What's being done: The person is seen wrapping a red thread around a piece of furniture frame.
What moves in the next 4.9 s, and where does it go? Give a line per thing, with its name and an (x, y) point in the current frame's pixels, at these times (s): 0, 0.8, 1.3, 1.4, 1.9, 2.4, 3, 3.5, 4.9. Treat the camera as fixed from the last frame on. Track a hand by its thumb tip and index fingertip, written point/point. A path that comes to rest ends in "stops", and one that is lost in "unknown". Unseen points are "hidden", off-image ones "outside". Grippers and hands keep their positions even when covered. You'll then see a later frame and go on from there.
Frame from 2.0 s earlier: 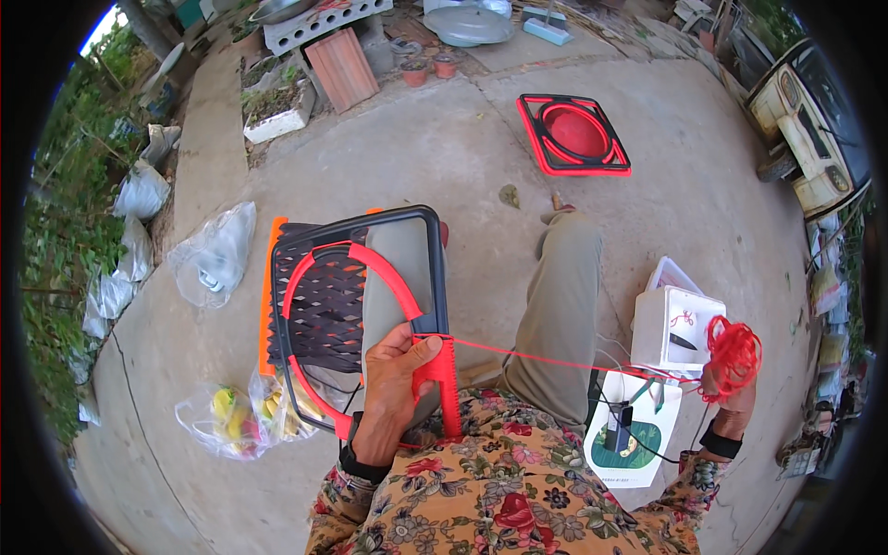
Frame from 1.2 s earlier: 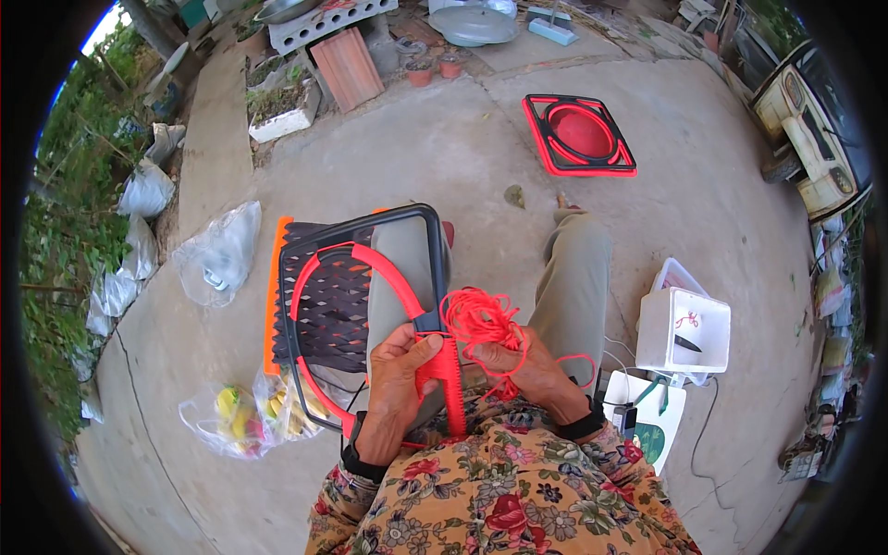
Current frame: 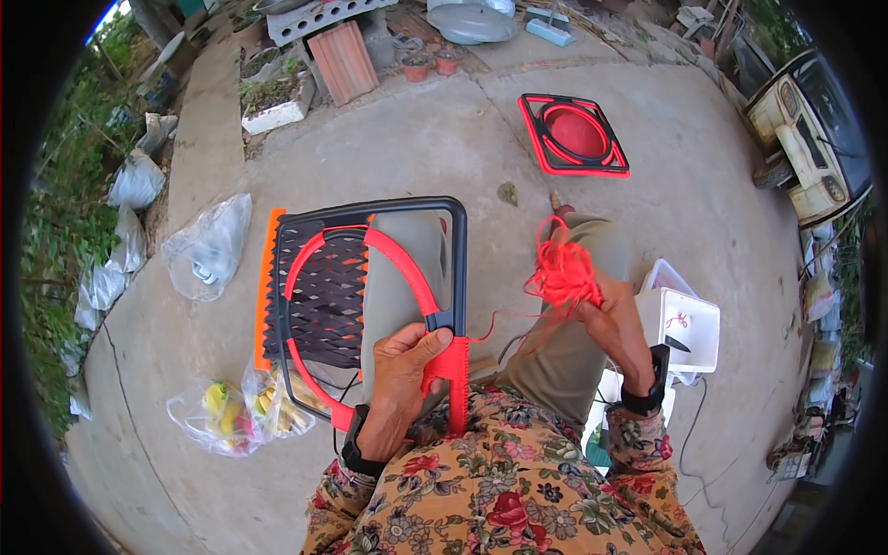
bundle of red cord: (565, 272) (452, 213) (400, 324) (390, 331) (394, 324) (393, 319) (530, 336) (557, 294) (620, 321)
left hand: (444, 329)/(448, 335) (447, 341)/(448, 345) (460, 348)/(457, 332) (452, 348)/(447, 330) (456, 338)/(451, 325) (455, 338)/(444, 326) (455, 334)/(440, 309) (453, 335)/(434, 322) (429, 331)/(430, 325)
right hand: (562, 299)/(559, 272) (523, 230)/(521, 196) (448, 325)/(438, 307) (448, 331)/(435, 313) (481, 349)/(465, 344) (415, 336)/(399, 300) (530, 309)/(512, 314) (559, 274)/(543, 266) (616, 327)/(611, 310)

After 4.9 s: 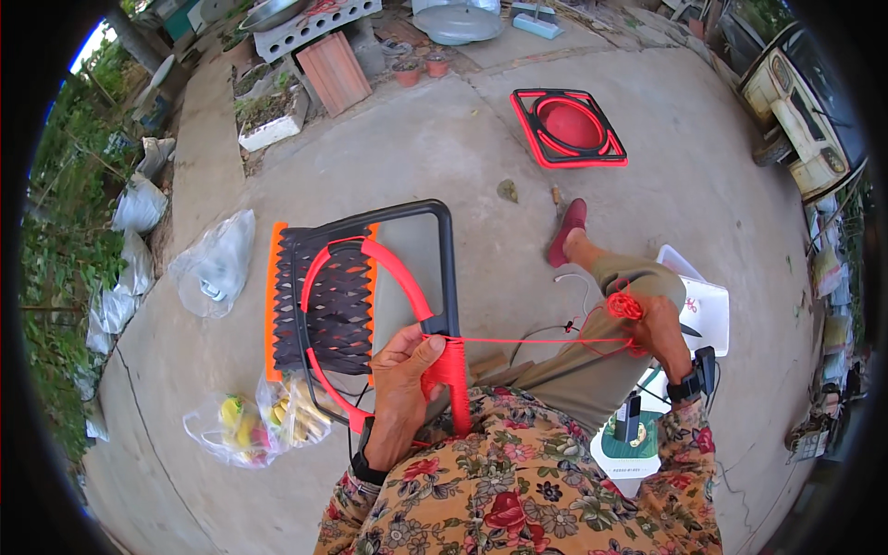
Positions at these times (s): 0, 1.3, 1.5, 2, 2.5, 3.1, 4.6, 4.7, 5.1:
black square frame with inner ring, partly wrapped in red cord: (375, 326) (378, 312) (384, 306) (367, 314) (374, 317) (374, 318) (394, 316) stops
bundle of red cord: (627, 312) (505, 347) (510, 340) (514, 344) (517, 339) (528, 364) (407, 311) (408, 313) (458, 251)
left hand: (434, 333)/(435, 327) (446, 338)/(452, 333) (457, 333)/(459, 324) (464, 341)/(462, 331) (463, 342)/(464, 330) (428, 329)/(447, 339) (461, 335)/(463, 334) (461, 335)/(459, 333) (449, 331)/(443, 316)
right hand: (623, 318)/(617, 302) (484, 350)/(503, 372) (487, 344)/(504, 367) (491, 349)/(509, 372) (497, 343)/(516, 365) (517, 375)/(509, 365) (445, 314)/(433, 300) (443, 316)/(432, 303) (438, 317)/(449, 311)

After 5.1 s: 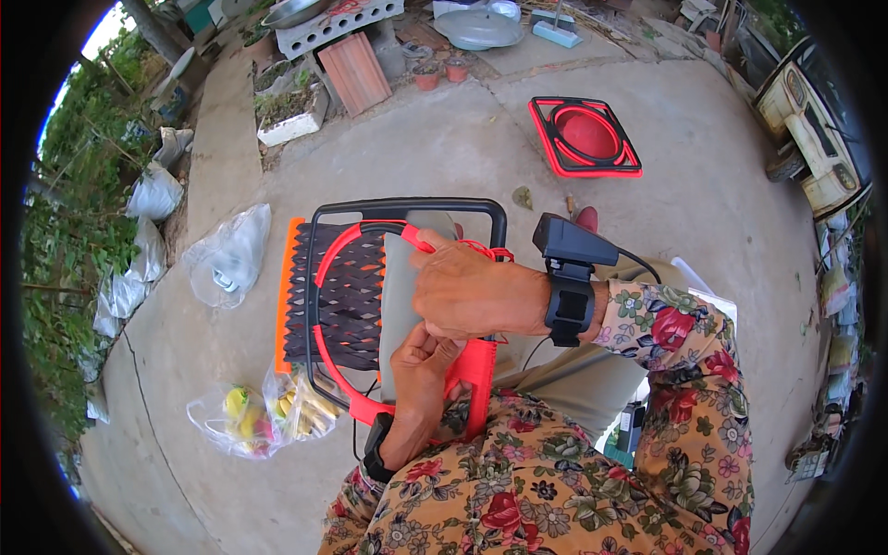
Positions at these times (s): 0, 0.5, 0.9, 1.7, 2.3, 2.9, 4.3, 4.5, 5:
bundle of red cord: (469, 254) (434, 278) (475, 317) (702, 311) (538, 362) (539, 376) (426, 292) (398, 332) (403, 323)
left hand: (458, 331)/(452, 317) (456, 332)/(455, 314) (450, 329)/(442, 312) (446, 332)/(449, 313) (456, 340)/(456, 323) (442, 321)/(453, 318) (447, 335)/(450, 324) stops
right hand: (447, 318)/(458, 312) (499, 313)/(492, 297) (534, 338)/(531, 324) (685, 293)/(694, 290) (509, 364)/(518, 376) (513, 385)/(524, 391) (461, 309)/(448, 285) (445, 329)/(434, 313) (489, 355)/(472, 335)

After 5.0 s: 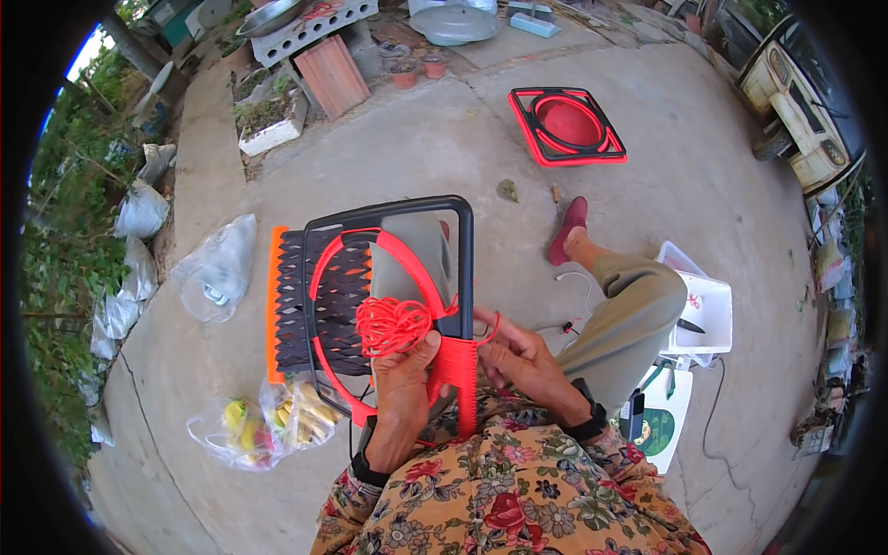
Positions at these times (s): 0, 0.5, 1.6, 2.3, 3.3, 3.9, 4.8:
black square frame with inner ring, partly wrapped in red cord: (388, 316) (389, 324) (388, 319) (379, 320) (297, 320) (238, 315) (220, 153)
bundle of red cord: (393, 326) (392, 324) (598, 296) (500, 327) (507, 274) (473, 304) (351, 101)
left hand: (432, 333)/(432, 331) (436, 339)/(436, 330) (433, 332)/(440, 323) (422, 330)/(434, 329) (280, 310)/(304, 310) (194, 378)/(215, 384) (159, 341)/(238, 353)
right hand: (482, 354)/(464, 333) (421, 339)/(408, 298) (593, 305)/(599, 292) (485, 337)/(489, 334) (498, 266)/(499, 271) (475, 308)/(453, 302) (275, 98)/(277, 98)

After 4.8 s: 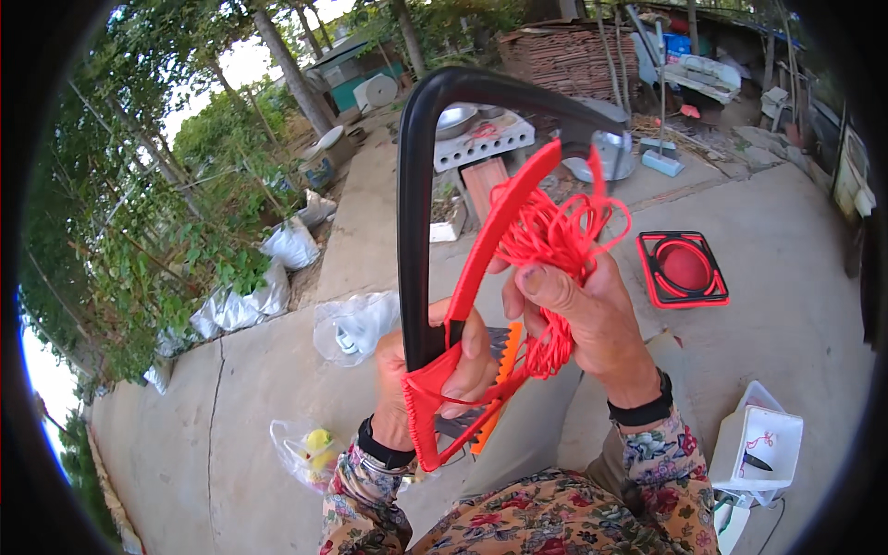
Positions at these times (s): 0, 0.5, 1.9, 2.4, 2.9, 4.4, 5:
black square frame with inner ring, partly wrapped in red cord: (499, 264) (612, 368) (576, 380) (570, 370) (569, 370) (562, 374) (562, 372)
bundle of red cord: (552, 264) (578, 333) (563, 374) (555, 367) (550, 370) (541, 370) (554, 376)
left hand: (424, 325)/(463, 347) (511, 373)/(537, 374) (488, 391)/(497, 391) (495, 402)/(497, 390) (492, 404)/(496, 395) (478, 398)/(481, 393) (485, 391)/(487, 390)
right hand: (535, 259)/(521, 249) (567, 320)/(557, 324) (538, 379)/(542, 379) (534, 364)/(535, 373) (532, 367)/(530, 373) (523, 371)/(524, 370) (533, 380)/(536, 382)

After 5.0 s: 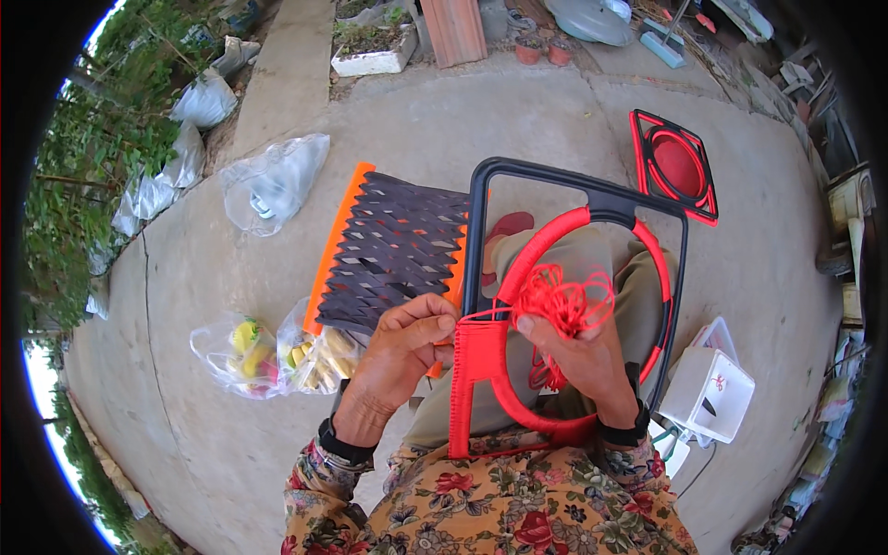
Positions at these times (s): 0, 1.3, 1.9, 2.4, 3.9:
black square frame with inner ring, partly wrapped in red cord: (572, 308) (623, 326) (613, 346) (619, 355) (684, 448)
bundle of red cord: (559, 312) (601, 323) (599, 336) (603, 344) (674, 422)
left hand: (449, 320)/(452, 317) (524, 357)/(527, 349) (517, 376)/(518, 373) (518, 389)/(522, 385) (645, 519)/(649, 548)
right hand: (527, 314)/(529, 313) (597, 302)/(579, 298) (599, 316)/(573, 307) (610, 325)/(580, 318) (713, 334)/(678, 372)

